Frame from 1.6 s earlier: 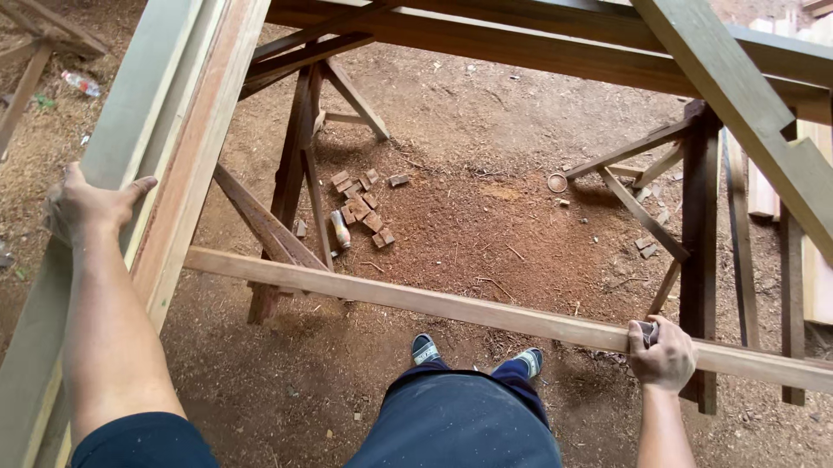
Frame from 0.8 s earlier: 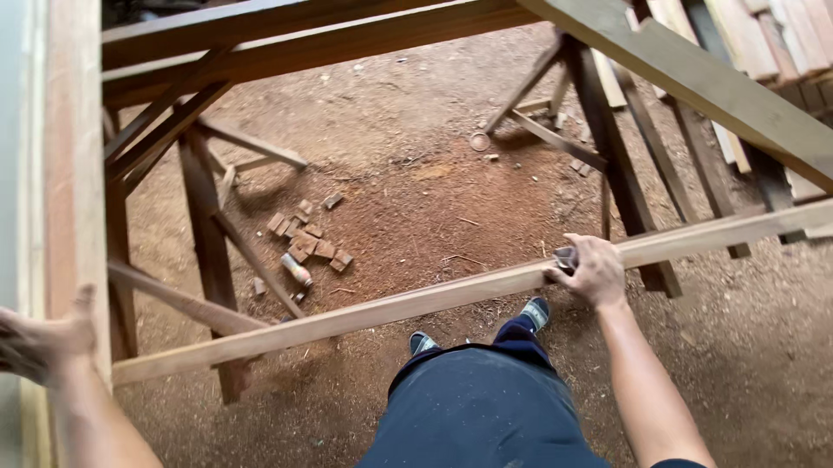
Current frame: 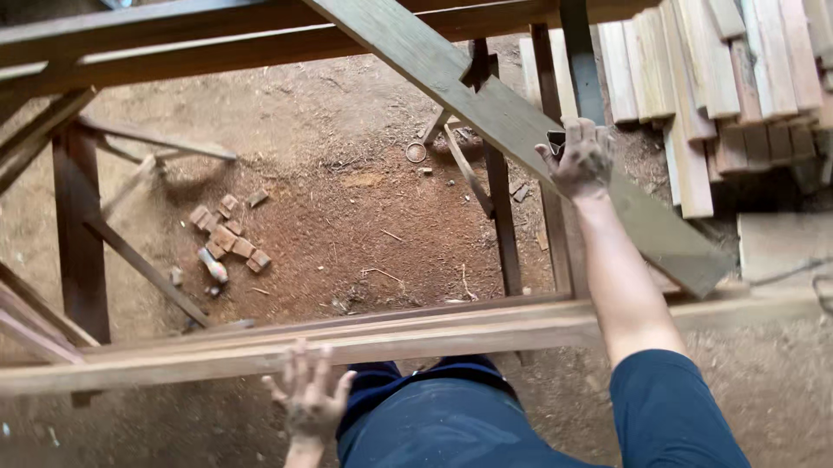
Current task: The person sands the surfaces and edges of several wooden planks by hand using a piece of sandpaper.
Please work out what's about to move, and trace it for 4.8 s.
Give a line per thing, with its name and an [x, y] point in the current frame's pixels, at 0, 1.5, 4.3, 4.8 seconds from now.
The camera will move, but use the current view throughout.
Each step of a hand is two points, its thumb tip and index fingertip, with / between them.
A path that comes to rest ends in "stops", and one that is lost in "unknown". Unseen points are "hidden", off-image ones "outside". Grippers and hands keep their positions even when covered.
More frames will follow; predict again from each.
notched greenish wooden plank: [469, 99] [487, 292] [380, 308] [383, 307]
folded dark sandpaper: [558, 143] [619, 301] [550, 304] [541, 308]
left hand: [355, 374]/[327, 344] [357, 269]/[358, 266] [437, 358]/[430, 273] [501, 346]/[493, 264]
right hand: [540, 148]/[574, 118] [614, 321]/[574, 279] [536, 295]/[545, 269] [535, 306]/[541, 269]

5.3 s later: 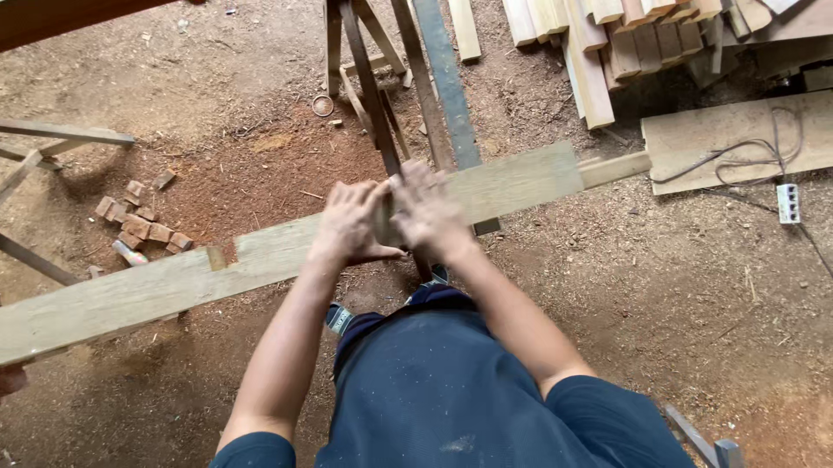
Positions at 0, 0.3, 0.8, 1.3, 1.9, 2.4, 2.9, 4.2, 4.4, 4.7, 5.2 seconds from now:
notched greenish wooden plank: [228, 273] [222, 265] [188, 276] [194, 274] [198, 279] [195, 276] [201, 273] [216, 291] [200, 292] [196, 279] [189, 277]
folded dark sandpaper: [411, 208] [551, 171] [516, 185] [527, 173] [491, 175] [486, 185] [512, 181] [416, 220] [349, 258] [433, 207] [384, 230]
left hand: [401, 260]/[378, 184] [401, 256]/[378, 186] [413, 256]/[395, 180] [414, 252]/[387, 183] [418, 254]/[388, 187] [418, 248]/[388, 182] [424, 252]/[393, 183] [344, 285]/[301, 223] [322, 290]/[271, 214] [258, 293]/[225, 230] [218, 310]/[182, 233]
right hand: [412, 204]/[408, 166] [535, 154]/[562, 123] [489, 162]/[527, 126] [497, 157]/[532, 118] [467, 166]/[488, 133] [467, 174]/[490, 132] [490, 167]/[510, 142] [401, 216]/[403, 176] [337, 267]/[329, 227] [399, 196]/[434, 180] [351, 217]/[365, 206]

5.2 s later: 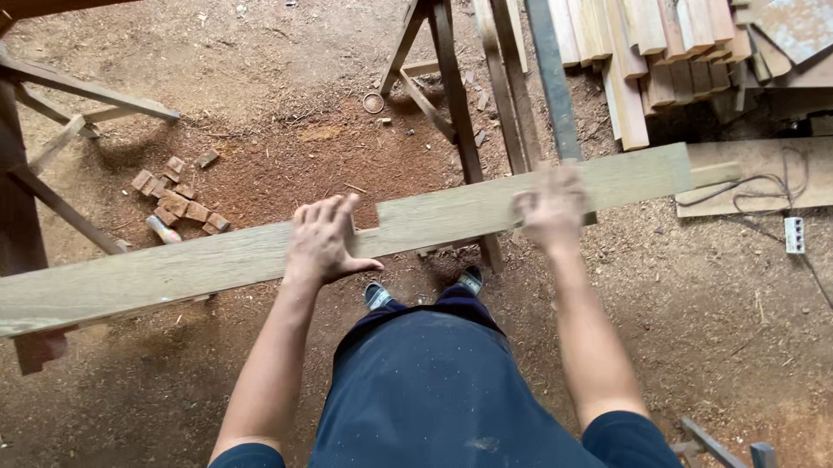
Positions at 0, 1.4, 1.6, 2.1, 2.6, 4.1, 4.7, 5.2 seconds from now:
notched greenish wooden plank: [358, 237] [348, 241] [348, 238] [349, 244] [365, 241] [370, 248] [374, 246] [361, 255]
folded dark sandpaper: [544, 204] [395, 220] [391, 213] [444, 195] [523, 215] [382, 266] [377, 266] [418, 246]
left hand: [385, 271]/[353, 193] [375, 266]/[332, 186] [377, 269]/[329, 185] [373, 269]/[325, 184] [359, 278]/[323, 190] [319, 232]/[302, 229] [322, 231]/[300, 230] [305, 236]/[281, 240]
right hand: [512, 190]/[521, 181] [361, 212]/[372, 175] [363, 206]/[375, 170] [415, 173]/[446, 140] [488, 202]/[513, 177] [394, 241]/[393, 213] [354, 285]/[352, 235] [420, 231]/[431, 207]

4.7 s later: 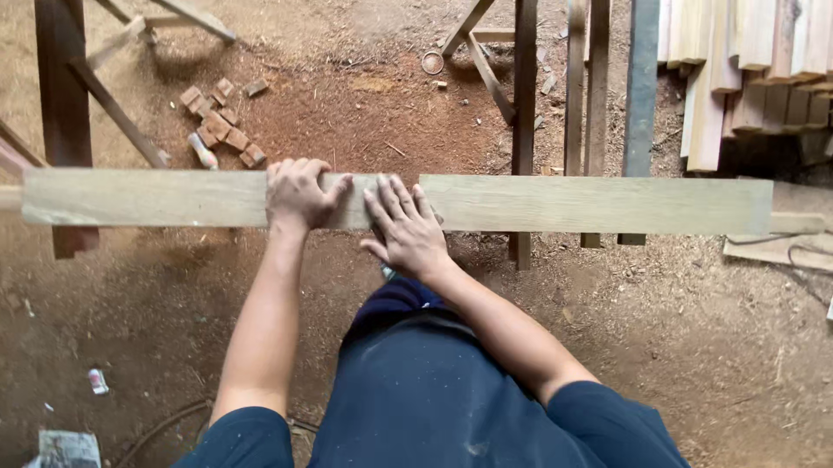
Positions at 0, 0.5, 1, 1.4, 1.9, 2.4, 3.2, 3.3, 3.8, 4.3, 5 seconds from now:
notched greenish wooden plank: [397, 204] [382, 210] [386, 200] [392, 205] [386, 201] [400, 215] [394, 225] [397, 233] [377, 240] [341, 238] [316, 250]
folded dark sandpaper: [396, 224] [441, 214] [411, 200] [434, 218] [379, 203] [353, 219] [302, 229] [350, 222] [304, 238] [194, 239] [260, 229]
left hand: [348, 177]/[328, 172] [331, 178]/[308, 177] [335, 180]/[317, 160] [288, 182]/[271, 177] [275, 170]/[273, 177] [262, 177]/[253, 182] [187, 187]/[190, 192] [191, 186]/[195, 193] [152, 193]/[152, 195] [114, 194]/[109, 210] [108, 207]/[109, 210]
right hand: [369, 237]/[378, 187] [446, 199]/[463, 177] [381, 186]/[414, 157] [394, 192]/[449, 180] [327, 198]/[380, 166] [305, 221]/[351, 176] [267, 249]/[289, 195] [310, 229]/[352, 188] [267, 253]/[300, 202] [174, 263]/[184, 209] [214, 231]/[262, 195]

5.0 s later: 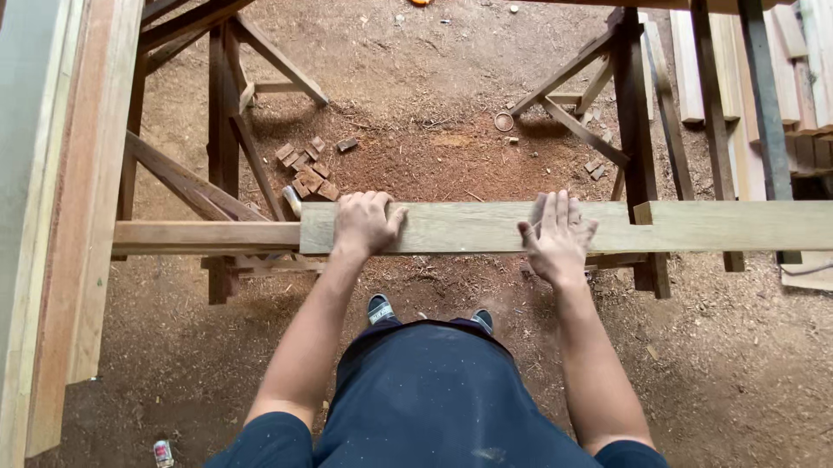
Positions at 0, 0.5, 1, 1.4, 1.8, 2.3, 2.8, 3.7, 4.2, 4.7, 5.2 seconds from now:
notched greenish wooden plank: [633, 231] [640, 227] [649, 216] [640, 222] [637, 228] [645, 221] [637, 226] [638, 226] [642, 221] [646, 218] [645, 211]
folded dark sandpaper: [549, 221] [509, 224] [458, 223] [513, 218] [493, 222] [471, 227] [463, 230] [401, 238] [385, 214] [370, 213] [370, 208]
left hand: [402, 207]/[388, 212] [374, 193]/[353, 208] [378, 190]/[351, 212] [380, 190]/[356, 210] [379, 192]/[356, 209] [379, 190]/[359, 208] [378, 192]/[354, 209] [371, 187]/[352, 192] [340, 175]/[344, 195] [326, 172]/[339, 182] [311, 172]/[333, 177]
right hand: [509, 223]/[540, 193] [469, 221]/[498, 193] [428, 230]/[451, 194] [472, 207]/[513, 182] [459, 220]/[488, 190] [442, 229]/[471, 196] [435, 241]/[455, 206] [372, 258]/[400, 211] [355, 234]/[382, 187] [334, 231]/[369, 183] [335, 220]/[367, 196]

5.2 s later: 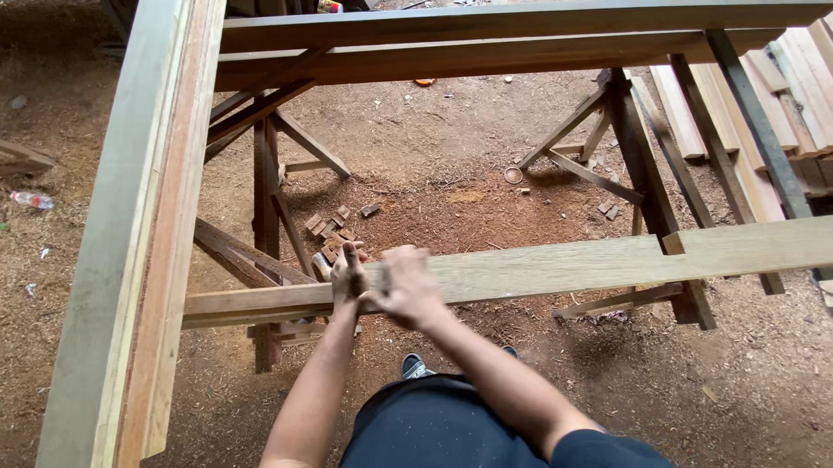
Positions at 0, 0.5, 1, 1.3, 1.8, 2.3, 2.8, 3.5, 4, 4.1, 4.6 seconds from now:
notched greenish wooden plank: [664, 259] [662, 258] [661, 270] [664, 284] [664, 269] [689, 255] [698, 264] [699, 253] stops
folded dark sandpaper: [400, 277] [471, 271] [487, 277] [415, 297] [416, 284] [448, 273] [409, 270] [508, 268] [474, 266] [453, 267] [473, 268]
left hand: [341, 248]/[358, 248] [341, 245]/[358, 251] [333, 250]/[358, 255] [349, 246]/[366, 257] [382, 271]/[361, 238] [493, 301]/[458, 256] [450, 269]/[407, 248] [537, 283]/[496, 242] [501, 278]/[446, 247] [487, 274]/[435, 245] [505, 276]/[464, 242]
right hand: [369, 292]/[395, 265] [426, 283]/[449, 270] [435, 283]/[470, 239] [387, 324]/[407, 270] [401, 302]/[417, 254] [508, 247]/[509, 227] [512, 244]/[511, 236] [514, 238]/[510, 228] [516, 240]/[515, 229] stops

